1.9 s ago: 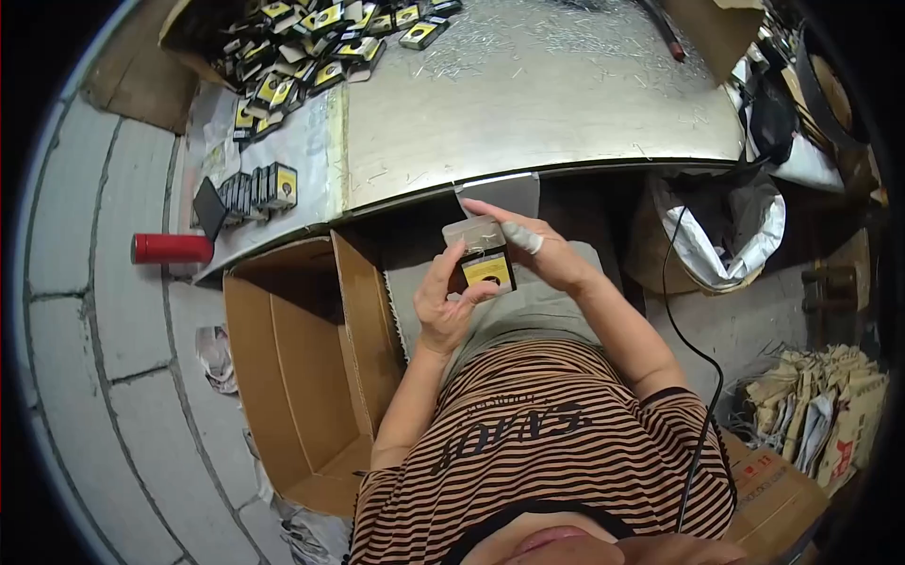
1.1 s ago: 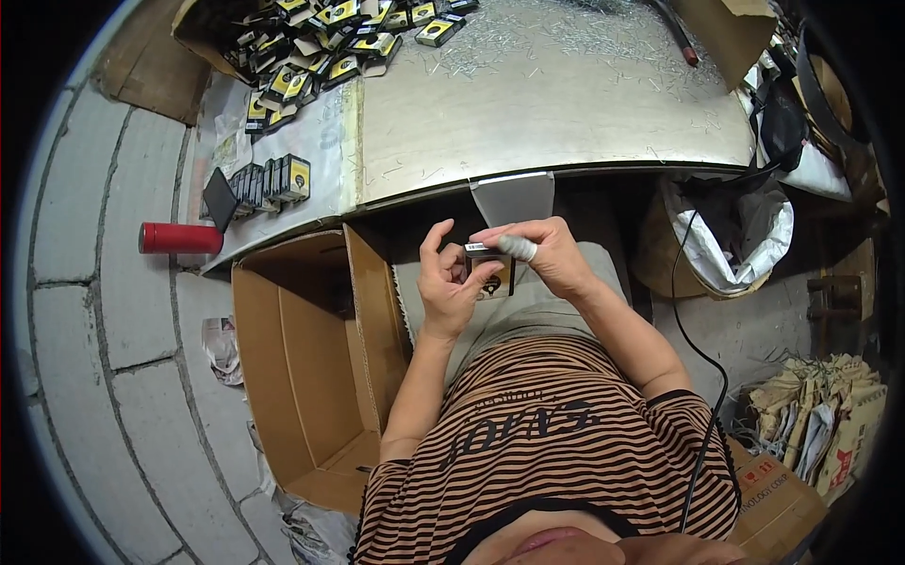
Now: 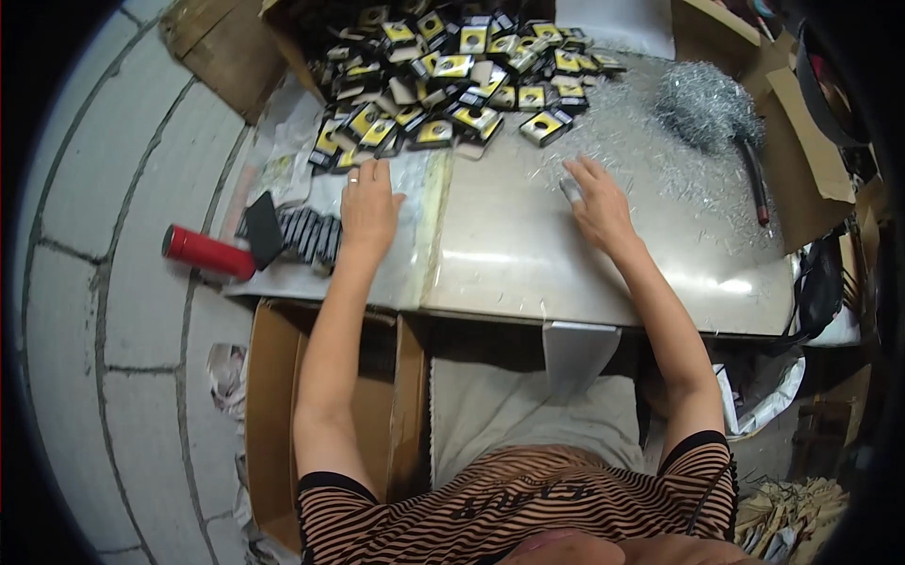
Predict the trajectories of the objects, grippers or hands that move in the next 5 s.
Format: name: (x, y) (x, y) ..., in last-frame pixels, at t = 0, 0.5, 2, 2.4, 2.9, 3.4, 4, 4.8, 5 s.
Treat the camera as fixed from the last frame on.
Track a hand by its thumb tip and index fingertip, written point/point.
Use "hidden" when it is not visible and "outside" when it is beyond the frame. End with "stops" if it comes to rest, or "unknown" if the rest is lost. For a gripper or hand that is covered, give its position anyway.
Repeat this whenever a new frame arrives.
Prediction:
small black and yellow box: (448, 304) (365, 215) stops
small black and yellow box: hidden (449, 113) (536, 389) (542, 415) (549, 407) (556, 383) (382, 223) stops
small black and yellow box: hidden hidden (484, 144) (484, 144) (484, 144) (484, 144) (484, 126) (514, 394) (549, 411)
bunch of metal pins: (601, 153) (635, 234) hidden hidden hidden hidden hidden hidden hidden
bunch of metal pins: hidden hidden hidden hidden hidden hidden (615, 177) (593, 238) (570, 301)
left hand: (401, 192)/(386, 169) (440, 115)/(443, 107) (536, 395)/(528, 361) (556, 424)/(538, 399) (560, 413)/(535, 358) (561, 352)/(560, 334) (497, 147)/(468, 146) (518, 393)/(516, 375) (554, 407)/(556, 398)
right hand: (577, 197)/(565, 168) (681, 216)/(687, 187) (592, 378)/(586, 362) (561, 399)/(540, 379) (564, 386)/(558, 378) (574, 356)/(561, 343) (613, 197)/(611, 180) (594, 275)/(581, 238) (576, 319)/(567, 282)

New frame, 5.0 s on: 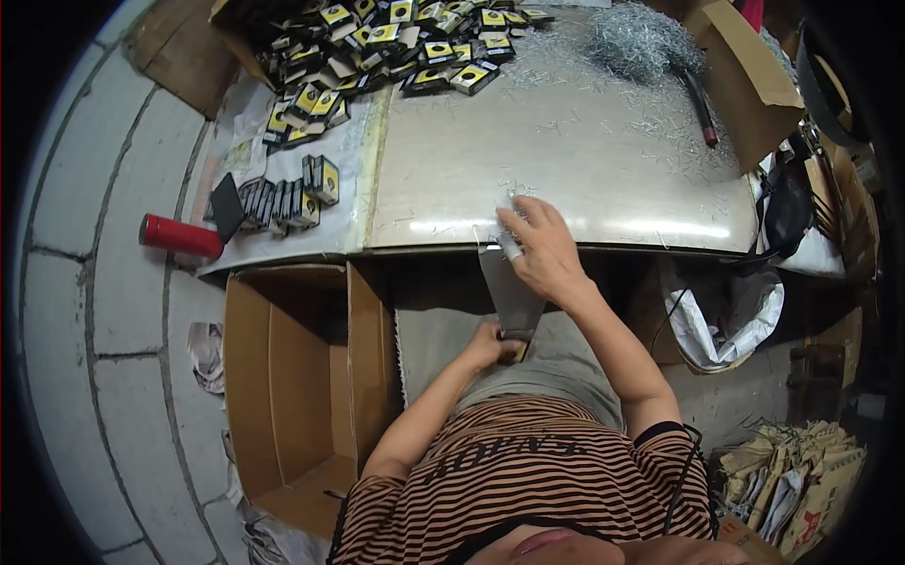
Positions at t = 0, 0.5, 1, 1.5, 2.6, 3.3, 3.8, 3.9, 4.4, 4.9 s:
small black and yellow box: (512, 347) (527, 346) (526, 339) (526, 328) (525, 322) (504, 323) (335, 185) (336, 186) stops
small black and yellow box: hidden hidden hidden hidden hidden hidden hidden hidden (310, 93) (445, 280)
bunch of metal pins: (509, 226) (536, 302) hidden hidden hidden hidden hidden hidden hidden hidden
bunch of metal pins: hidden hidden hidden hidden hidden hidden hidden (551, 75) (548, 175) (520, 198)
left hand: (519, 345)/(520, 337) (529, 333)/(528, 325) (514, 355)/(518, 346) (519, 330)/(515, 306) (528, 336)/(501, 288) (511, 312)/(484, 262) (342, 179)/(331, 171) (366, 193)/(353, 174) (328, 93)/(326, 93) (449, 274)/(443, 243)
right hand: (518, 243)/(503, 208) (566, 304)/(549, 274) (518, 351)/(518, 345) (531, 321)/(529, 317) (548, 273)/(499, 244) (511, 299)/(503, 290) (526, 86)/(529, 65) (544, 95)/(544, 74) (651, 157)/(659, 141) (545, 183)/(534, 160)

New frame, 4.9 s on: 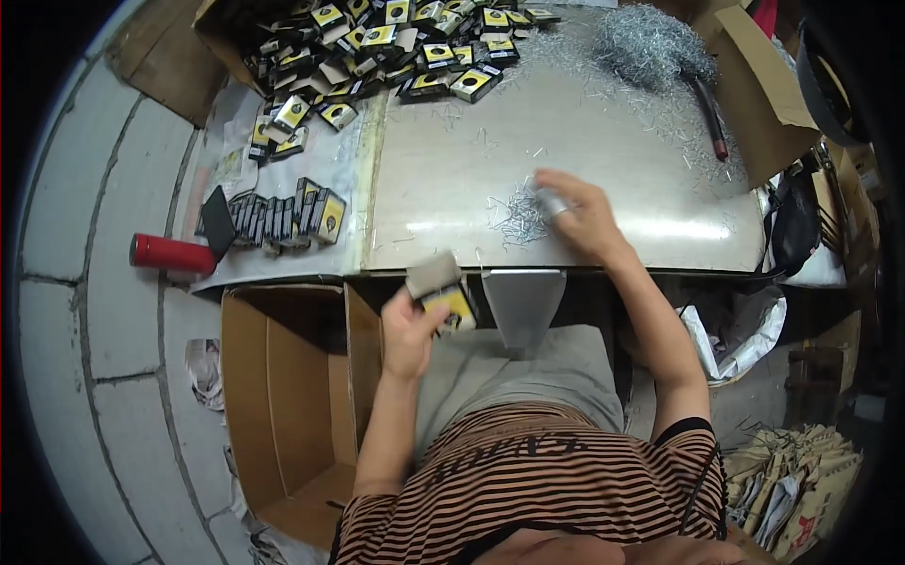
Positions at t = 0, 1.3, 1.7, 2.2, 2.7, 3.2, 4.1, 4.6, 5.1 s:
small black and yellow box: (444, 299) (510, 345) (496, 347) (508, 333) (488, 243) (343, 203) stops
small black and yellow box: hidden hidden hidden hidden hidden (340, 112) (488, 365) (521, 364) (502, 362)
bunch of metal pins: hidden hidden hidden hidden hidden (603, 125) (496, 227) (521, 347) hidden
left hand: (449, 305)/(442, 271) (522, 370)/(512, 336) (511, 350)/(462, 287) (518, 328)/(491, 273) (481, 224)/(472, 207) (359, 116)/(337, 119) (489, 364)/(491, 345) (519, 365)/(525, 348) (512, 387)/(488, 347)
right hand: (548, 204)/(536, 179) (543, 327)/(499, 297) (501, 332)/(492, 320) (515, 304)/(510, 301) (515, 219)/(502, 205) (595, 137)/(602, 116) (492, 230)/(482, 200) (548, 344)/(527, 324) (533, 335)/(483, 317)

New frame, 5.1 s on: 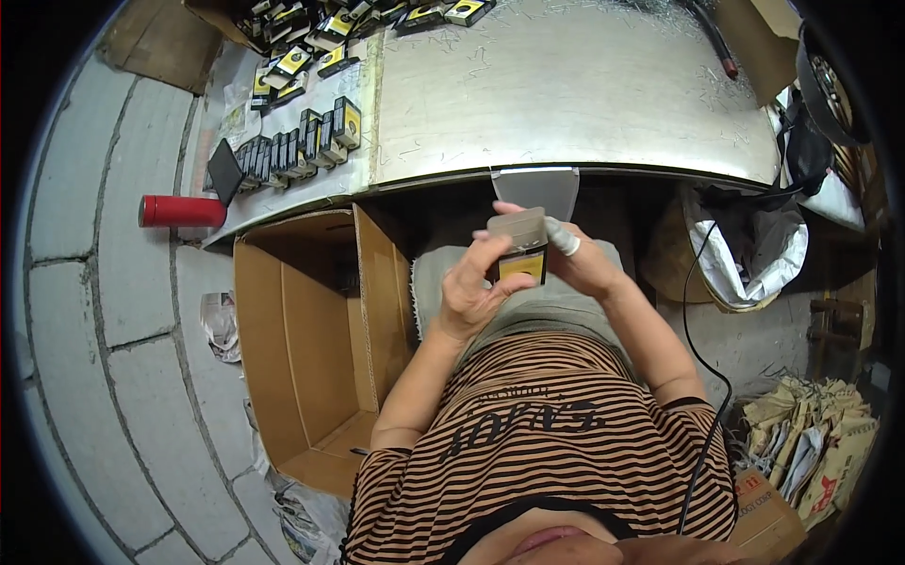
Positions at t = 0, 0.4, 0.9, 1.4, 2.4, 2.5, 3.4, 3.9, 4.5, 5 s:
small black and yellow box: (520, 258) (492, 236) (485, 199) (360, 115) stops
small black and yellow box: (337, 62) (337, 62) (337, 62) (341, 51) (505, 281) (526, 281) (521, 259) (499, 232) (502, 198) (383, 108)
bunch of metal pins: hidden hidden hidden outside (514, 95) (512, 132) hidden hidden hidden hidden
left hand: (533, 286)/(504, 239) (501, 232)/(448, 182) (488, 186)/(468, 151) (362, 72)/(354, 49) (512, 275)/(512, 262) (527, 282)/(528, 270) (524, 263)/(510, 228) (508, 228)/(460, 180) (509, 176)/(496, 142) (481, 34)/(459, 10)
right hand: (549, 217)/(497, 210) (495, 212)/(483, 207) (492, 170)/(485, 168) outside (519, 118)/(508, 85) (520, 140)/(501, 105) (565, 222)/(544, 207) (497, 210)/(487, 203) (502, 165)/(494, 161) (518, 16)/outside

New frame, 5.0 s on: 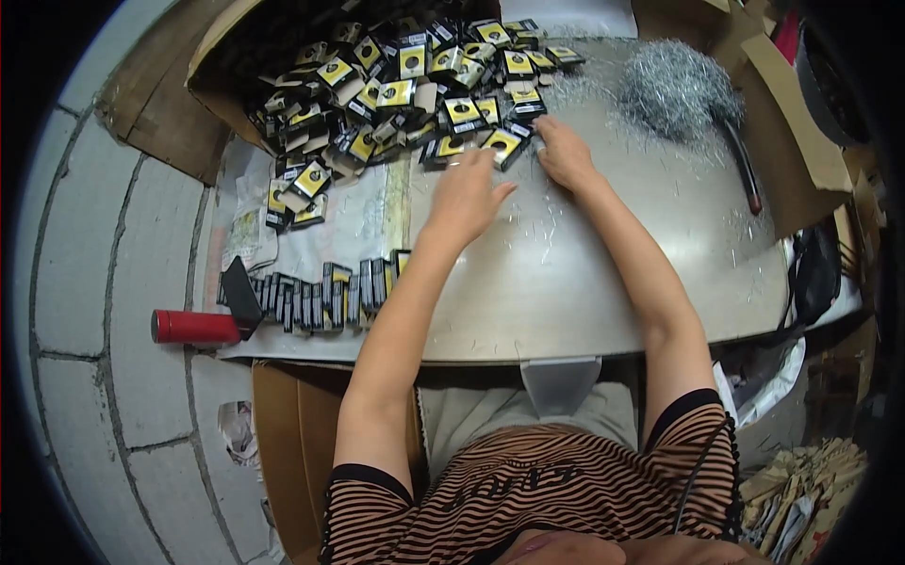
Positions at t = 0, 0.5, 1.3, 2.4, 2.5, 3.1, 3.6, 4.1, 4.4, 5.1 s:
small black and yellow box: (503, 145) (486, 194) (550, 424) (521, 412) (523, 404) (519, 393) (521, 349) (408, 277) stops
small black and yellow box: (461, 114) (461, 114) (461, 114) (461, 114) (461, 114) (461, 114) (461, 114) (461, 114) (484, 118) (496, 402)
bunch of metal pins: (547, 155) (549, 230) (550, 395) hidden hidden hidden hidden hidden hidden hidden
bunch of metal pins: hidden hidden hidden hidden hidden hidden hidden (590, 90) (575, 136) (571, 260)
left hand: (512, 186)/(489, 150) (483, 161)/(492, 171) (550, 424)/(551, 408) (529, 419)/(499, 390) (526, 405)/(506, 389) (528, 386)/(491, 342) (527, 325)/(520, 304) (472, 171)/(506, 137) (469, 133)/(480, 103) (497, 390)/(505, 370)
right hand: (546, 146)/(537, 120) (551, 199)/(551, 168) (571, 381)/(543, 360) (530, 385)/(518, 371) (529, 374)/(518, 360) (529, 378)/(519, 365) (539, 321)/(526, 310) (580, 96)/(586, 81) (587, 148)/(598, 120) (576, 260)/(569, 226)

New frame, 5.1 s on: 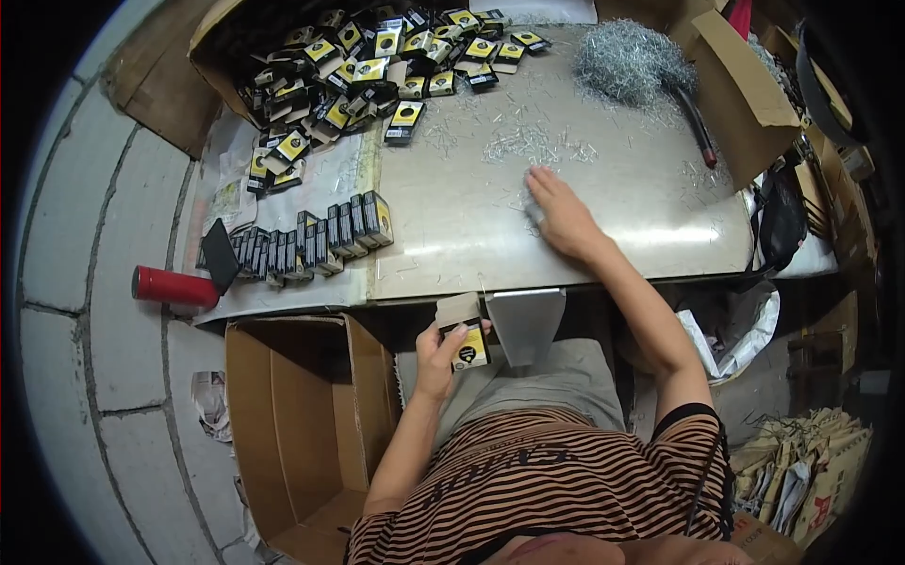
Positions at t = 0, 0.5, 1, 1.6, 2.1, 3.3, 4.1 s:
small black and yellow box: (465, 340) (520, 379) (513, 382) (500, 382) (506, 358) (493, 349) (389, 224)
small black and yellow box: (404, 120) (404, 120) (404, 120) (404, 120) (404, 120) (404, 120) (437, 106)
bunch of metal pins: (534, 209) (508, 267) (518, 365) hidden hidden hidden hidden
bunch of metal pins: (530, 145) (530, 145) (530, 145) (530, 145) (530, 145) (530, 145) (524, 169)
left hand: (465, 327)/(474, 311) (522, 370)/(524, 360) (517, 387)/(524, 365) (493, 381)/(494, 342) (508, 367)/(505, 343) (496, 334)/(474, 295) (434, 127)/(414, 110)
right hand: (539, 209)/(531, 178) (513, 264)/(503, 230) (536, 375)/(519, 362) (510, 385)/(499, 380) (532, 345)/(525, 308) (497, 327)/(487, 318) (519, 187)/(504, 155)

